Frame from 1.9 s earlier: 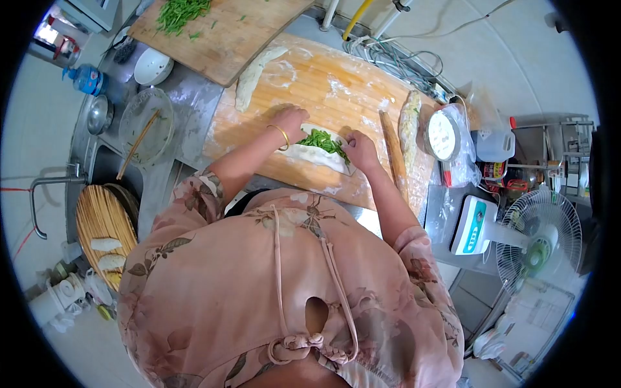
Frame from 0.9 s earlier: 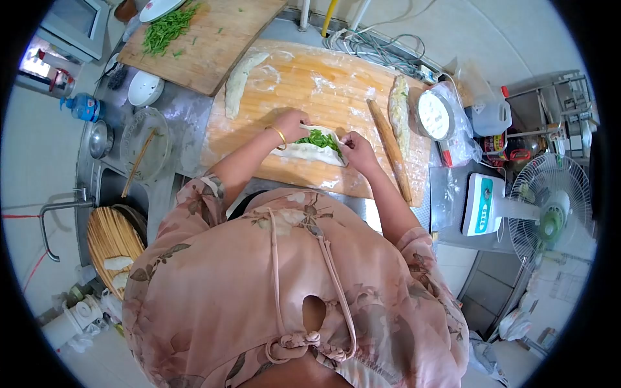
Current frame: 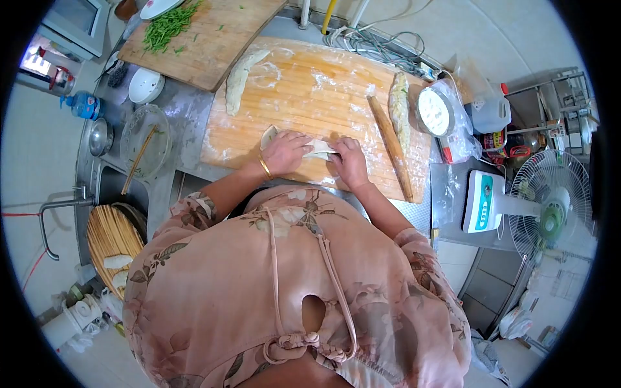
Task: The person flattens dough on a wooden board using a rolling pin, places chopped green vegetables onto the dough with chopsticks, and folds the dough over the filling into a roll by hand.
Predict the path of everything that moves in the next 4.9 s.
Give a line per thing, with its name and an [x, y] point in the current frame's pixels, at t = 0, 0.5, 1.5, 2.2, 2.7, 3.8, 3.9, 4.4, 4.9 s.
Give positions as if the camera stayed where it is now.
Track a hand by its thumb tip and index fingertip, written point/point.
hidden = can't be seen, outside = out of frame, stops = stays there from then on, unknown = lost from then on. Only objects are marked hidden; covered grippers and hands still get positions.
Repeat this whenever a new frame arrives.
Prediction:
white dough roll with green filling: [309, 146] [307, 147] [309, 149] [309, 147] [307, 147] [291, 147] stops
left hand: [302, 156]/[310, 148] [309, 156]/[315, 147] [327, 162]/[340, 138] [331, 163]/[344, 142] [337, 163]/[343, 137] [268, 157]/[264, 146] [268, 156]/[264, 148] [266, 142]/[265, 135] [260, 142]/[262, 138]
right hand: [332, 157]/[332, 147] [336, 162]/[337, 151] [344, 166]/[351, 159] [355, 160]/[358, 156] [356, 155]/[362, 145] [283, 142]/[287, 131] [282, 138]/[285, 130] [279, 148]/[275, 142] [286, 156]/[276, 135]

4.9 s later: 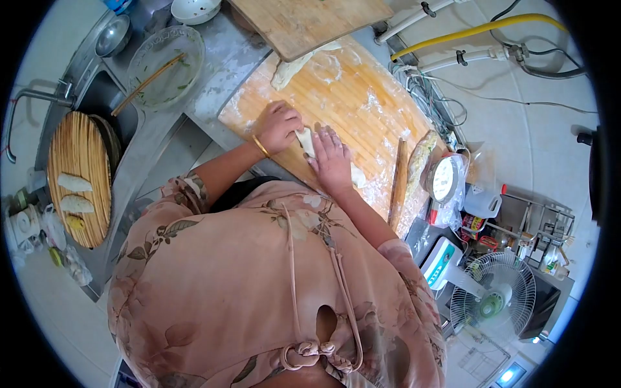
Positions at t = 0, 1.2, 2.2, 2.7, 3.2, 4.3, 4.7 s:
white dough roll with green filling: [324, 156] [319, 153] [331, 160] [337, 155] [343, 144] stops
left hand: [294, 132]/[298, 130] [298, 144]/[308, 121] [315, 166]/[338, 145] [327, 161]/[342, 148] [333, 146]/[352, 135] [323, 143]/[343, 131] [342, 154]/[363, 146]
right hand: [311, 158]/[314, 135] [302, 153]/[315, 125] [329, 171]/[348, 145] [347, 170]/[357, 160] [347, 157]/[357, 138] [357, 174]/[370, 155] [351, 171]/[363, 150]

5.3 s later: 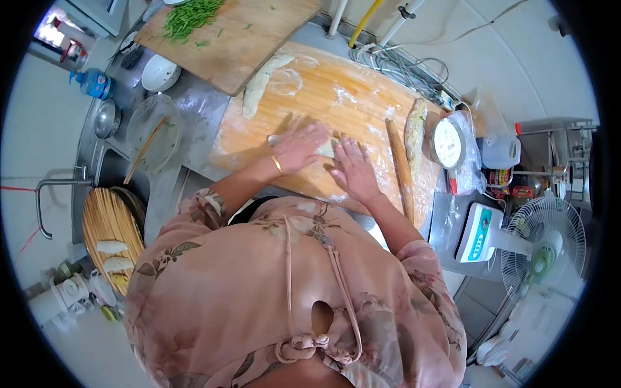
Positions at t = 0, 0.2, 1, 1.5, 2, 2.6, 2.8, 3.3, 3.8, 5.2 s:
white dough roll with green filling: [318, 146] [314, 144] [317, 145] [315, 144] [321, 144] [311, 166] stops
left hand: [317, 160]/[326, 134] [295, 152]/[294, 124] [258, 131]/[251, 116] [276, 129]/[266, 108] [301, 138]/[300, 119] [303, 174]/[311, 154] [306, 174]/[311, 155] [307, 182]/[317, 154] [292, 178]/[308, 152] [299, 175]/[302, 134]

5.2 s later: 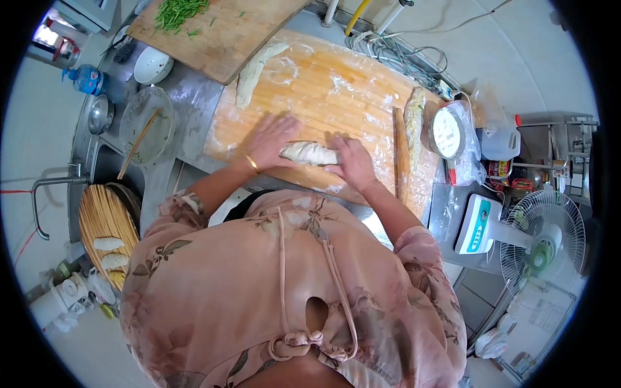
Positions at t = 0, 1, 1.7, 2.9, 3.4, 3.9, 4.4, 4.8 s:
left hand: [295, 165]/[297, 122] [306, 171]/[318, 143] [314, 171]/[326, 145] [300, 171]/[316, 139] [306, 170]/[320, 144] [279, 110]/[260, 79] [256, 91]/[246, 70] [250, 102]/[237, 90]
right hand: [329, 168]/[335, 138] [318, 173]/[323, 150] [336, 178]/[343, 150] [318, 172]/[323, 146] [316, 172]/[324, 145] [328, 165]/[340, 139] [291, 84]/[286, 63] [273, 67]/[268, 56]

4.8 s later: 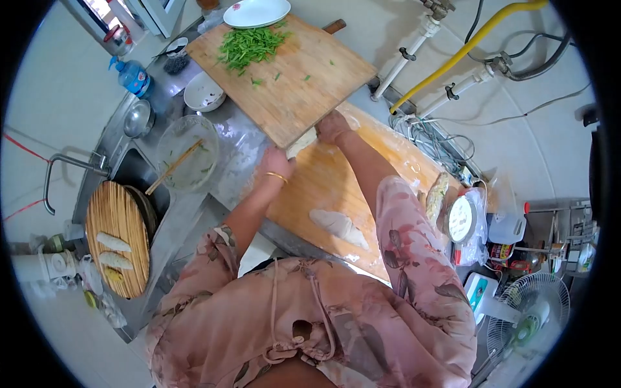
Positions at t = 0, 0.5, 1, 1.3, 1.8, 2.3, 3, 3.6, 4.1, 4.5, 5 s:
pale green-speckled dough roll: [303, 142] [317, 172] [316, 172] [322, 173] [315, 172] [316, 175] [313, 174] [301, 179] [292, 182] [300, 191] [308, 192]
left hand: [293, 161]/[283, 146] [299, 185]/[303, 163] [306, 185]/[308, 160] [322, 187]/[329, 167] [298, 188]/[297, 157] [304, 191]/[317, 166] [299, 186]/[306, 159] [285, 187]/[289, 169] [279, 195]/[277, 168] [294, 206]/[295, 180] [304, 203]/[307, 177]
right hand: [321, 133]/[318, 120] [340, 182]/[344, 169] [333, 189]/[339, 164] [337, 187]/[341, 165] [335, 189]/[340, 162] [331, 194]/[334, 169] [324, 192]/[328, 170] [312, 199]/[313, 171] [312, 198]/[311, 172] [312, 205]/[313, 184] [326, 204]/[327, 177]

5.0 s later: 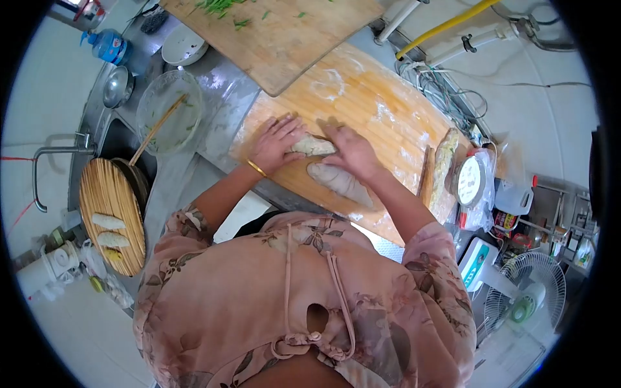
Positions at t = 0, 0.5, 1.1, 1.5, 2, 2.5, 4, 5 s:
white dough roll with green filling: [340, 182] [336, 178] [342, 187] [343, 193] [353, 198] stops
yellowish filled dough roll: [443, 162] [443, 162] [443, 162] [443, 162] [443, 162] [441, 163] [414, 206] [410, 199]
wooden rolling pin: [426, 187] [426, 187] [425, 201] [438, 228] [446, 251] [451, 248] stops
left hand: [301, 157]/[304, 128] [328, 163]/[338, 143] [339, 158]/[341, 141] [362, 207]/[364, 189] [402, 189]/[408, 174] [450, 146]/[458, 153] [405, 209]/[423, 197] [396, 198]/[415, 188]
right hand: [326, 158]/[327, 128] [341, 199]/[355, 175] [409, 224]/[430, 220] [420, 264]/[430, 259] [427, 263]/[443, 261] [434, 179]/[451, 183] [417, 219]/[429, 208] [416, 225]/[434, 209]

